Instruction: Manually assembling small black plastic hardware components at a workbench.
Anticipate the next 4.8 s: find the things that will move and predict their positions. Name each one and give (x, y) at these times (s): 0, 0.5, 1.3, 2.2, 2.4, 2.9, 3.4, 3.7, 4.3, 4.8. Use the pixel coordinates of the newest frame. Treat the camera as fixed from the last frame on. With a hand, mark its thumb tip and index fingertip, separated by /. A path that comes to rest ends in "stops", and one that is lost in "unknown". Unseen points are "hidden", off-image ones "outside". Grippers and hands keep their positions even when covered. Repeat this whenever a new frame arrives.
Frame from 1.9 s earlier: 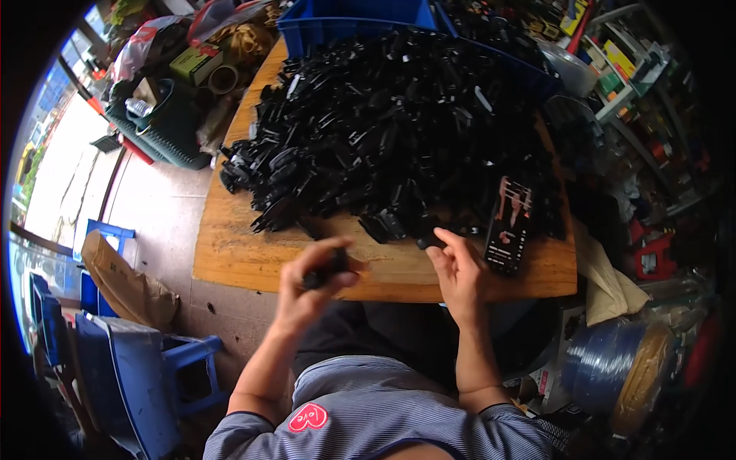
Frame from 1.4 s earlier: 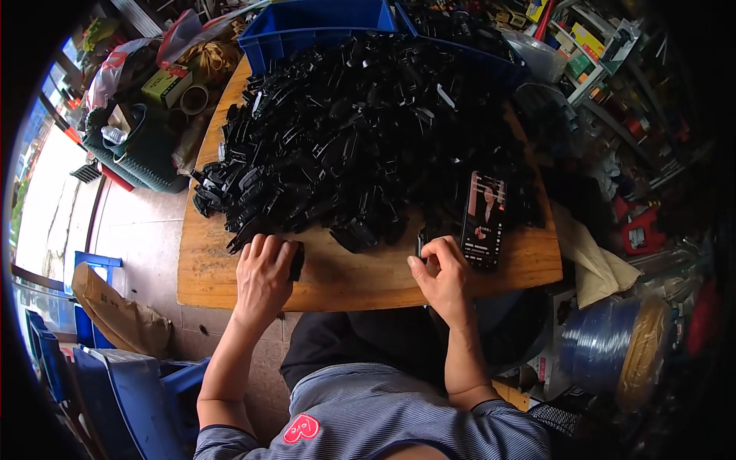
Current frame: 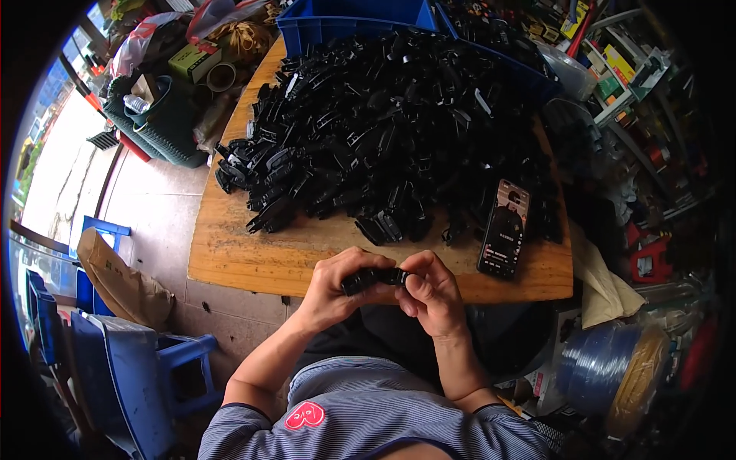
black plastic buckle: hidden hidden hidden (345, 236) (398, 258) (398, 268) (393, 270) (387, 273) (392, 300) (315, 242)
black plastic clip lever: hidden hidden hidden hidden hidden hidden hidden (443, 255) (443, 255) (428, 260)
left hand: (385, 289)/(386, 262) (392, 295)/(389, 274) outside (363, 239)/(361, 217) (388, 272)/(391, 250) (393, 284)/(401, 251) (395, 285)/(394, 257) (388, 286)/(386, 262) (389, 305)/(390, 287) (316, 243)/(333, 225)
right hand: (415, 276)/(404, 267) (407, 284)/(397, 268) (435, 249)/(436, 232) (439, 235)/(452, 218) (398, 264)/(407, 242) (413, 259)/(409, 243) (418, 267)/(408, 255) (418, 273)/(405, 260) (395, 310)/(385, 279) (431, 264)/(436, 254)

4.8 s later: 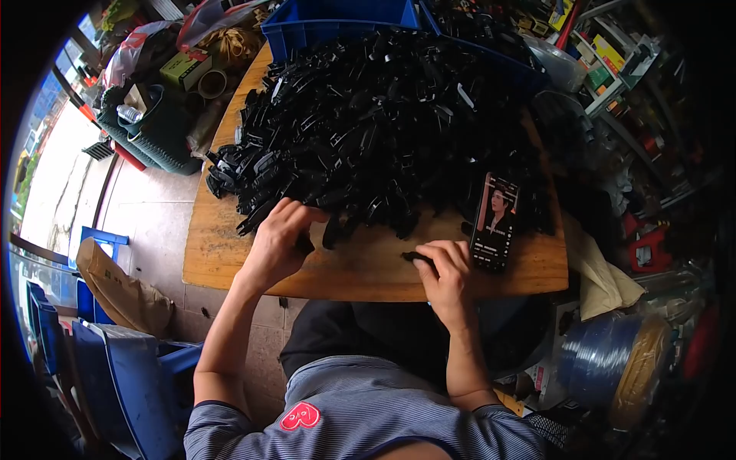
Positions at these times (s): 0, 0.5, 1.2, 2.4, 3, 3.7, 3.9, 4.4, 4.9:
black plastic buckle: (304, 243) (315, 259) (335, 287) (352, 261) (346, 250) (362, 246) (365, 251) (374, 262) (371, 275)
black plastic clip lever: (415, 256) (399, 273) (373, 276) hidden hidden hidden hidden hidden hidden
black plastic clip lever: hidden hidden hidden hidden (416, 237) (413, 244) (427, 250) (412, 259) (396, 275)
left hand: (304, 244)/(320, 225) (310, 252)/(333, 234) (368, 291)/(370, 264) (345, 260)/(355, 243) (373, 268)/(354, 244) (387, 263)/(381, 240) (390, 266)/(384, 246) (397, 275)/(393, 252) (391, 291)/(389, 266)
right hand: (420, 261)/(424, 250) (402, 272)/(405, 268) (392, 281)/(384, 269) (424, 246)/(428, 236) (418, 242)/(426, 238) (419, 255)/(423, 235) (426, 252)/(429, 231) (423, 261)/(426, 243) (411, 276)/(407, 265)

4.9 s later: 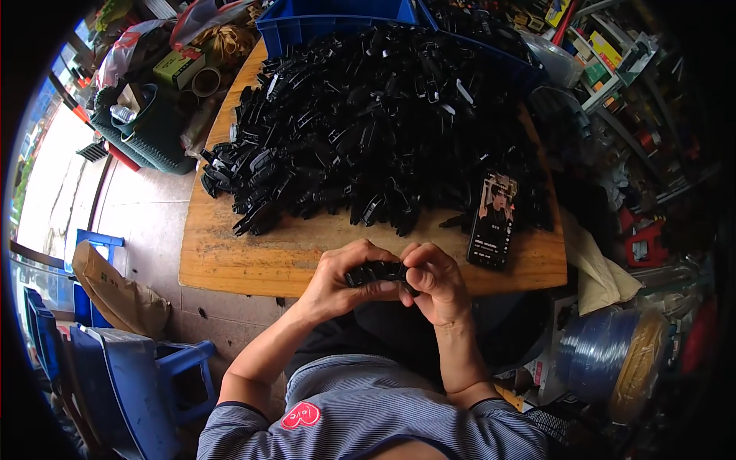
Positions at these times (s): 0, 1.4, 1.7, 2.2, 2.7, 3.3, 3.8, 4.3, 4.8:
black plastic buckle: (373, 274) (306, 4) hidden hidden hidden hidden hidden hidden hidden
black plastic clip: hidden (399, 273) (411, 265) (410, 271) (412, 265) (411, 264) (445, 259) (380, 271) (387, 288)
left hand: (393, 289)/(391, 264) (321, 18)/outside (426, 87)/(428, 70) (357, 252)/(375, 238) (364, 183)/(376, 160) (345, 155)/(357, 129) (374, 243)/(385, 235) (377, 286)/(376, 259) (388, 311)/(394, 277)
right hand: (413, 274)/(409, 263) (398, 279)/(403, 263) (404, 273)/(410, 252) (401, 283)/(408, 263) (406, 275)/(409, 256) (406, 274)/(413, 252) (445, 256)/(440, 235) (401, 274)/(391, 258) (393, 293)/(388, 271)

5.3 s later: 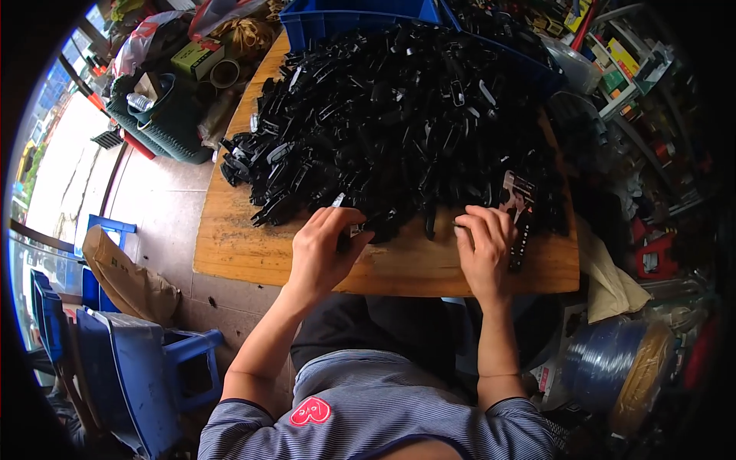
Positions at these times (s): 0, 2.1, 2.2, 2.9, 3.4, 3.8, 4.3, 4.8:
black plastic clip: (345, 239) (369, 288) (368, 290) (328, 233) (359, 261) (381, 274) (396, 274) (390, 278)
black plastic clip lever: hidden (422, 239) (422, 239) (428, 251) (408, 263) (412, 270) (418, 264) (423, 262)
left hand: (364, 240)/(358, 224) (403, 305)/(398, 280) (404, 306)/(399, 280) (333, 225)/(329, 214) (383, 267)/(380, 243) (396, 287)/(404, 238) (414, 287)/(412, 242) (399, 286)/(417, 260)
right hand: (463, 230)/(463, 219) (418, 288)/(410, 273) (415, 291)/(410, 273) (418, 260)/(433, 257) (409, 270)/(411, 257) (420, 255)/(416, 247) (425, 246)/(420, 240) (425, 240)/(419, 241)

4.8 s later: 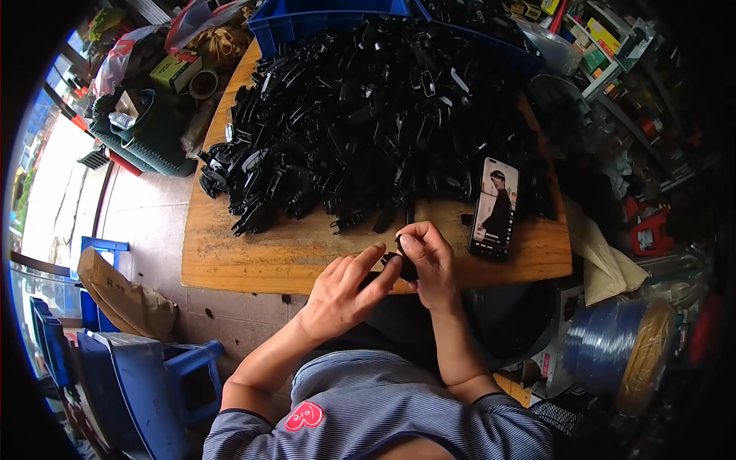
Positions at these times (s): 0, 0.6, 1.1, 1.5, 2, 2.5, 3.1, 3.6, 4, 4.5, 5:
black plastic clip: (373, 277) (360, 266) (362, 277) (366, 277) (335, 235) hidden hidden hidden hidden hidden hidden
black plastic clip lever: (406, 259) (389, 265) (385, 275) (389, 276) hidden hidden hidden hidden hidden hidden hidden
black plastic clip: hidden hidden hidden hidden (385, 219) (385, 219) (390, 229) (403, 260) (403, 269) (387, 269) hidden
left hand: (382, 284)/(397, 257) (381, 279)/(374, 255) (379, 288)/(372, 264) (386, 290)/(379, 268) (348, 235)/(346, 220) outside (378, 239)/(376, 225) (396, 280)/(394, 253) (401, 284)/(402, 258) (382, 285)/(399, 266) (342, 234)/(336, 218)
right hand: (406, 236)/(401, 238) (401, 262)/(395, 254) (398, 268)/(394, 263) (396, 286)/(386, 257) (391, 247)/(408, 224) (413, 232)/(418, 224) (415, 249)/(421, 242) (425, 257)/(424, 246) (423, 267)/(421, 266) (387, 279)/(383, 251) (405, 215)/(410, 198)

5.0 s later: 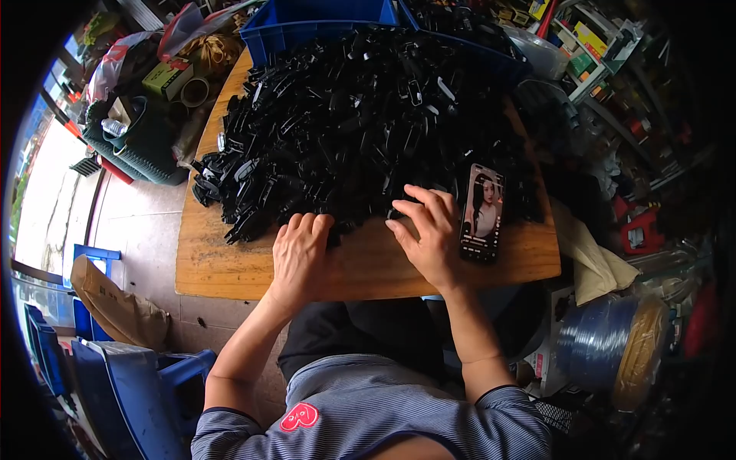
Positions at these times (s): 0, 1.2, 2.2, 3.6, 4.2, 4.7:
black plastic clip: hidden (355, 278) (344, 260) (364, 285) (360, 273) hidden
left hand: (334, 241)/(328, 225) (382, 291)/(374, 265) (353, 261)/(353, 247) (379, 295)/(379, 271) (377, 282)/(372, 259) outside
right hand: (395, 221)/(400, 204) (395, 278)/(383, 259) (423, 225)/(426, 213) (404, 279)/(396, 273) (380, 270)/(388, 249) (380, 257)/(385, 238)

